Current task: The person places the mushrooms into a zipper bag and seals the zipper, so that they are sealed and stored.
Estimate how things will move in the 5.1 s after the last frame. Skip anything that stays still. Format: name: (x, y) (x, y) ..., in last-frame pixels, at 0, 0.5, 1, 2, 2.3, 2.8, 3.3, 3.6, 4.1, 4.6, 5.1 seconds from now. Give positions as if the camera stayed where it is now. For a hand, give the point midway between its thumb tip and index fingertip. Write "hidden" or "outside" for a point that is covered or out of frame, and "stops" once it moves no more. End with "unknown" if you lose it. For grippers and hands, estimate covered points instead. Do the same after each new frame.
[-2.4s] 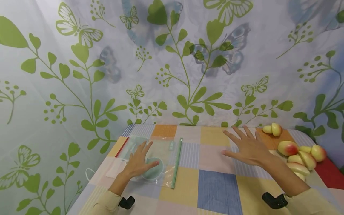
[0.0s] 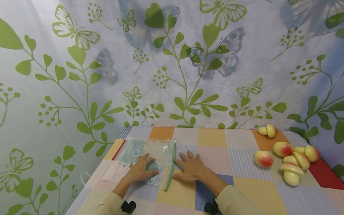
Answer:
left hand: (159, 167) (159, 167) (157, 168) (154, 162) (155, 160) (158, 159) (161, 160) (157, 159) (159, 160) (160, 159) (164, 161)

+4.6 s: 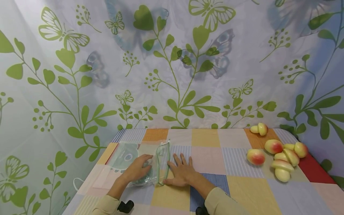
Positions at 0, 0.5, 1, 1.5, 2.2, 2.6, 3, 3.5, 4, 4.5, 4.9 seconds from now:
left hand: (154, 162) (158, 164) (158, 164) (153, 164) (156, 159) (160, 160) (160, 160) (159, 158) (160, 162) (159, 163) (160, 166)

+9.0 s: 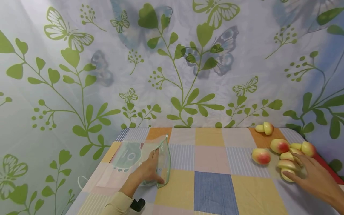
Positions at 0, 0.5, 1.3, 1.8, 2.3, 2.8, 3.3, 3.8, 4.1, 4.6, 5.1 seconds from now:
yellow toy mushroom with red-tinged cap: (288, 170) (288, 170) (289, 169) (286, 164) (281, 158) (268, 153) (251, 150) (235, 152) (225, 153) (209, 149) (191, 148)
right hand: (292, 162) (296, 169) (295, 170) (290, 163) (286, 156) (275, 153) (257, 151) (242, 153) (231, 153) (214, 150) (196, 150)

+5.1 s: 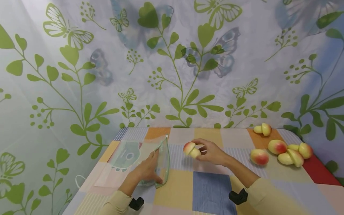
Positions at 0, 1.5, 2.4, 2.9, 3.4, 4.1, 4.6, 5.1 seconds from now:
yellow toy mushroom with red-tinged cap: (191, 150) (166, 156) (165, 155) (164, 154) (163, 154) (159, 153) (153, 151) (153, 151)
right hand: (196, 151) (170, 155) (169, 155) (168, 155) (168, 153) (167, 154) (166, 154) (176, 150)

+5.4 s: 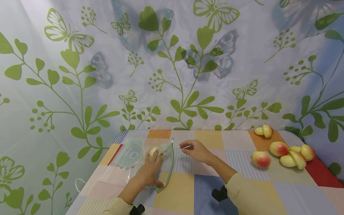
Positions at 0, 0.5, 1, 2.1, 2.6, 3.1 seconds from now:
right hand: (183, 149) (199, 143) (216, 140) (258, 141) (265, 146) (271, 148)

